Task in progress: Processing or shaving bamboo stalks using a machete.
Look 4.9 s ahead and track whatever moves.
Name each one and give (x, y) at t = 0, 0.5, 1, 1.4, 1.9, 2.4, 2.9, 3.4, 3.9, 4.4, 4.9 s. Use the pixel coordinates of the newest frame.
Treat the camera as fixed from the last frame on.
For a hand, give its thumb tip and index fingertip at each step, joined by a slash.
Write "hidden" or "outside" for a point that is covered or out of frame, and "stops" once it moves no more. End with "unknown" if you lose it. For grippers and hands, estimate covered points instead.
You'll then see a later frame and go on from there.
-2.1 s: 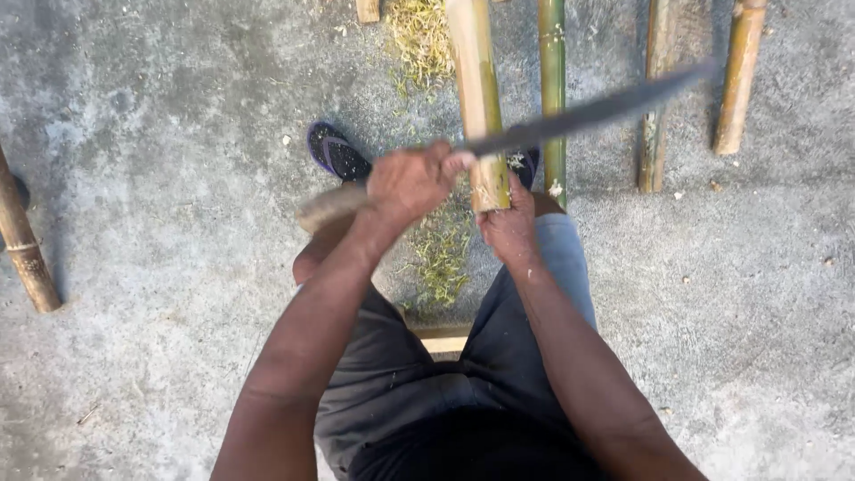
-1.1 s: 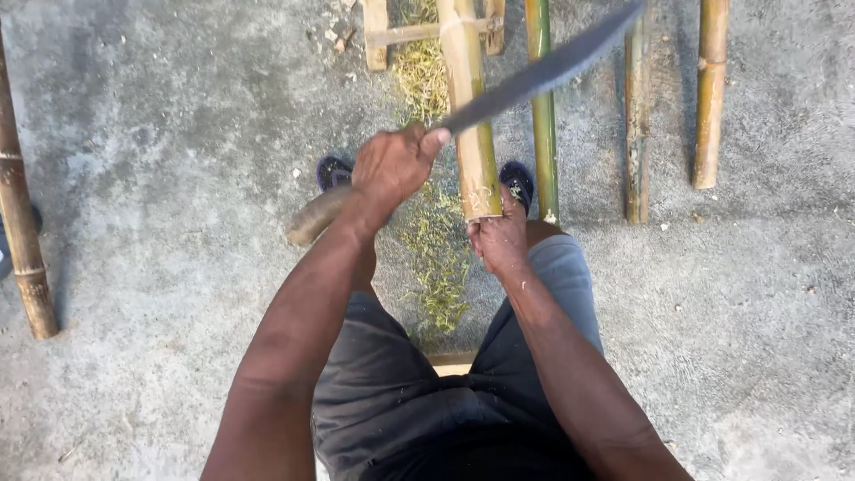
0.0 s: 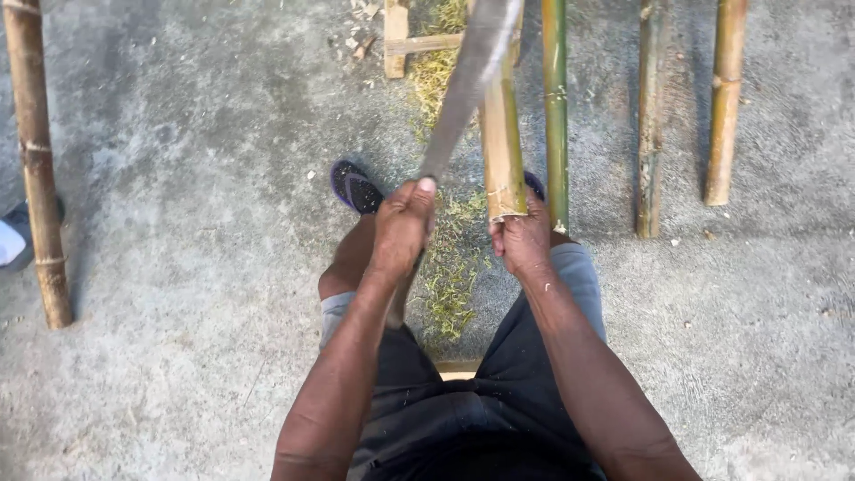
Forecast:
machete with wooden handle: (444, 140) (511, 103) (526, 135) (500, 87) (539, 181) (484, 62) (484, 83) (509, 140) (513, 180) (539, 189) (535, 161)
pale shaved bamboo pole: (500, 107) (498, 116) (500, 120) (502, 114) (503, 115) (500, 119) (499, 127) (501, 125) (500, 123) (505, 120) (510, 118)
left hand: (439, 183)/(438, 212) (471, 125)/(450, 153) (483, 153)/(461, 175) (473, 102)/(453, 130) (485, 199)/(463, 213) (472, 69)/(447, 96) (471, 94)/(447, 120) (481, 169)/(460, 186) (491, 183)/(458, 187) (496, 193)/(466, 204) (484, 174)/(461, 184)
right hand: (500, 197)/(496, 190) (503, 218)/(499, 208) (501, 223)/(501, 207) (504, 218)/(504, 208) (505, 221)/(503, 212) (500, 226)/(504, 201) (494, 231)/(502, 200) (501, 221)/(501, 201) (504, 219)/(505, 195) (507, 211)/(507, 200) (507, 212)/(511, 186)

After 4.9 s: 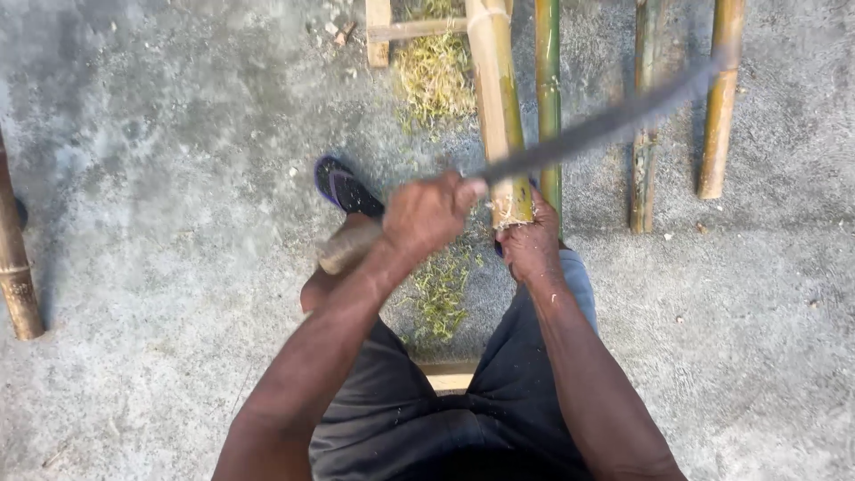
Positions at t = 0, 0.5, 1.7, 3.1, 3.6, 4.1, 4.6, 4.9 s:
machete with wooden handle: (528, 159) (516, 127) (369, 253) (397, 261) (422, 265) (371, 265) (369, 247) (368, 251)
pale shaved bamboo pole: (500, 110) (500, 108) (478, 92) (476, 97) (487, 96) (471, 79) (466, 87) (466, 85)
left hand: (474, 175)/(449, 183) (472, 174)/(450, 192) (379, 273)/(391, 290) (413, 268)/(411, 272) (434, 287)/(435, 281) (379, 282)/(379, 284) (378, 265)/(378, 265) (377, 266)/(377, 267)
right hand: (498, 211)/(502, 182) (507, 198)/(504, 193) (488, 225)/(497, 193) (467, 244)/(475, 241) (435, 228)/(430, 226) (475, 137)/(466, 145) (492, 74)/(459, 98) (486, 89)/(497, 84)

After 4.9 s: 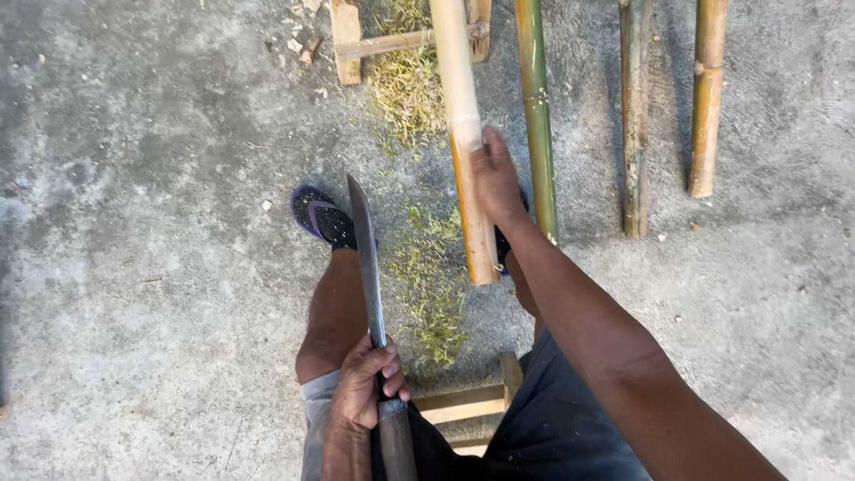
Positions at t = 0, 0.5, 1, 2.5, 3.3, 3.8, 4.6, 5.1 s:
machete with wooden handle: (377, 330) (376, 355) (371, 364) (422, 247) (433, 208) (442, 197) (474, 99) (526, 182)
pale shaved bamboo pole: (465, 140) (461, 141) (453, 120) (463, 159) (478, 154) (482, 151) (485, 160) (484, 160)
left hand: (388, 346)/(388, 346) (386, 359)/(387, 360) (368, 358)/(378, 364) (417, 269)/(427, 291) (428, 224)/(430, 250) (433, 212)/(430, 243) (475, 100)/(450, 123) (490, 202)/(459, 214)
right hand: (486, 141)/(494, 129) (464, 284)/(487, 253) (480, 311)/(476, 308) (477, 284)/(479, 261) (488, 272)/(489, 249) (497, 277)/(495, 258) (498, 284)/(499, 255) (496, 270)/(497, 244)

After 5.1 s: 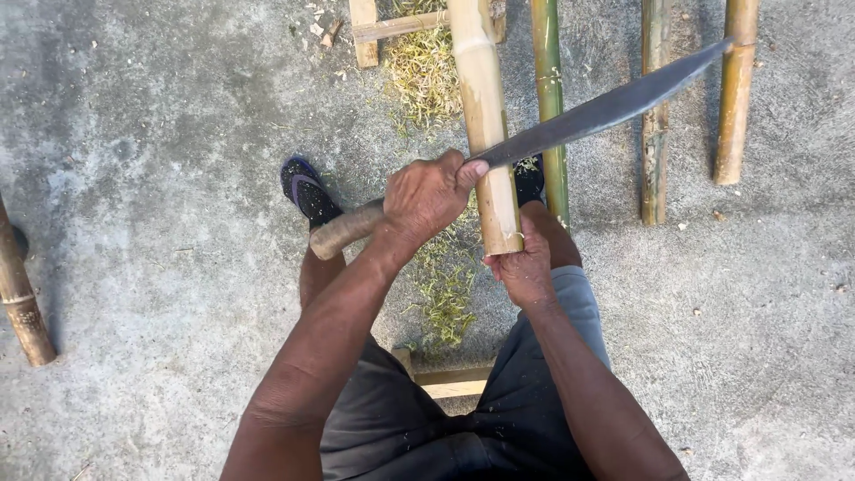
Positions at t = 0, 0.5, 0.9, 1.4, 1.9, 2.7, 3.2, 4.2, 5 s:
machete with wooden handle: (521, 146) (480, 175) (467, 131) (479, 148) (482, 164) (460, 129) (481, 167) (476, 183) (490, 212)
pale shaved bamboo pole: (485, 124) (468, 137) (471, 147) stops
left hand: (483, 165)/(456, 177) (465, 186)/(447, 200) (458, 137)/(441, 155) (464, 153)/(442, 171) (462, 175)/(436, 186) (451, 137)/(435, 160) (464, 179)/(444, 200) (464, 196)/(447, 213) (483, 222)/(466, 226)
right hand: (494, 235)/(497, 210) (473, 245)/(476, 228) (476, 248)/(479, 228) (477, 247)/(478, 231) (479, 246)/(477, 231) (486, 244)/(476, 233) (484, 242)/(477, 227) (493, 233)/(481, 219) (496, 223)/(487, 218)

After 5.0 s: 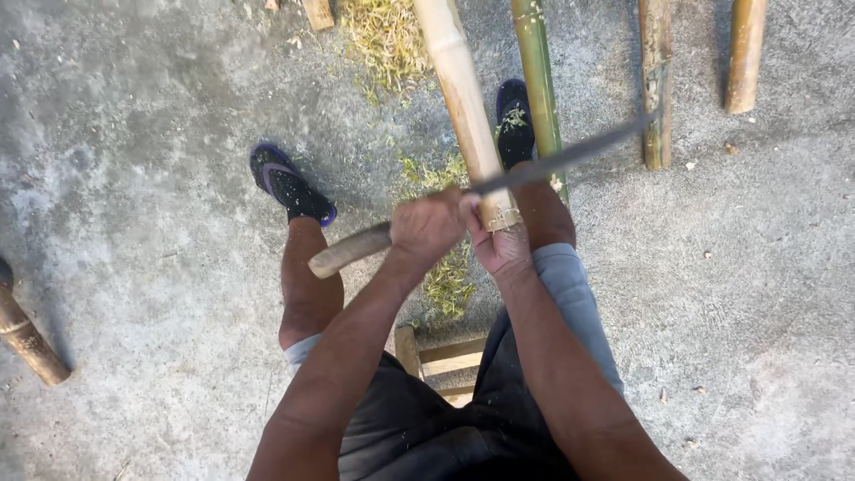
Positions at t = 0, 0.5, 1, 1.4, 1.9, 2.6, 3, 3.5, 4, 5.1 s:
machete with wooden handle: (489, 186) (470, 136) (443, 59) (484, 156) (491, 182) (498, 192) (427, 61) (478, 70) (471, 77) (451, 65)
left hand: (481, 200)/(463, 202) (462, 155)/(440, 174) (437, 73)/(416, 98) (464, 168)/(443, 180) (478, 195)/(452, 208) (477, 207)/(454, 222) (425, 69)/(406, 96) (460, 87)/(435, 103) (455, 94)/(430, 111) (447, 74)/(428, 90)
right hand: (498, 193)/(487, 188) (499, 194)/(488, 184) (499, 197)/(487, 185) (501, 195)/(486, 186) (504, 195)/(494, 187) (511, 193)/(495, 188) (496, 205)/(488, 198) (489, 211)/(485, 219) stops

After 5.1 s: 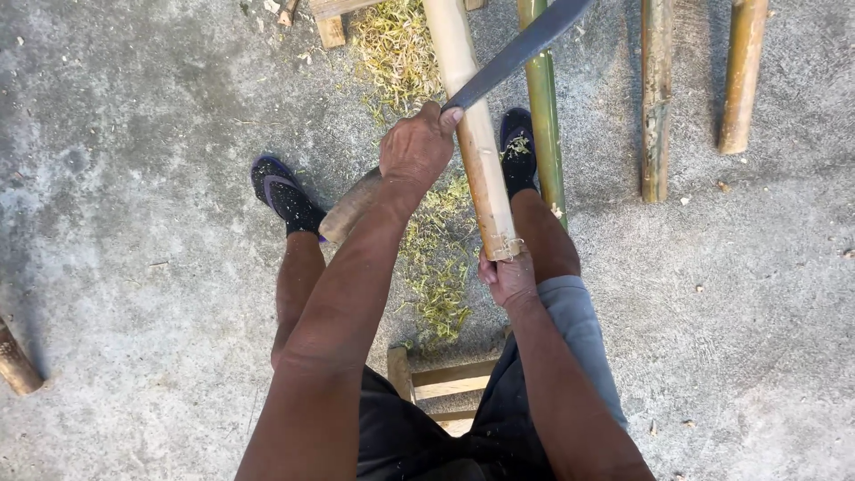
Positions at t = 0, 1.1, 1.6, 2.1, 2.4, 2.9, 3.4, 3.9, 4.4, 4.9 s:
machete with wooden handle: (461, 100) (488, 147) (488, 169) (497, 204) (467, 109) (501, 204) (469, 118) (457, 71) (487, 99) (463, 95)
left hand: (458, 110)/(437, 122) (473, 163)/(449, 174) (470, 185)/(448, 198) (476, 215)/(453, 226) (457, 120)/(437, 140) (482, 206)/(453, 211) (460, 131)/(435, 150) (453, 79)/(429, 96) (465, 118)/(441, 127) (456, 107)/(433, 127)

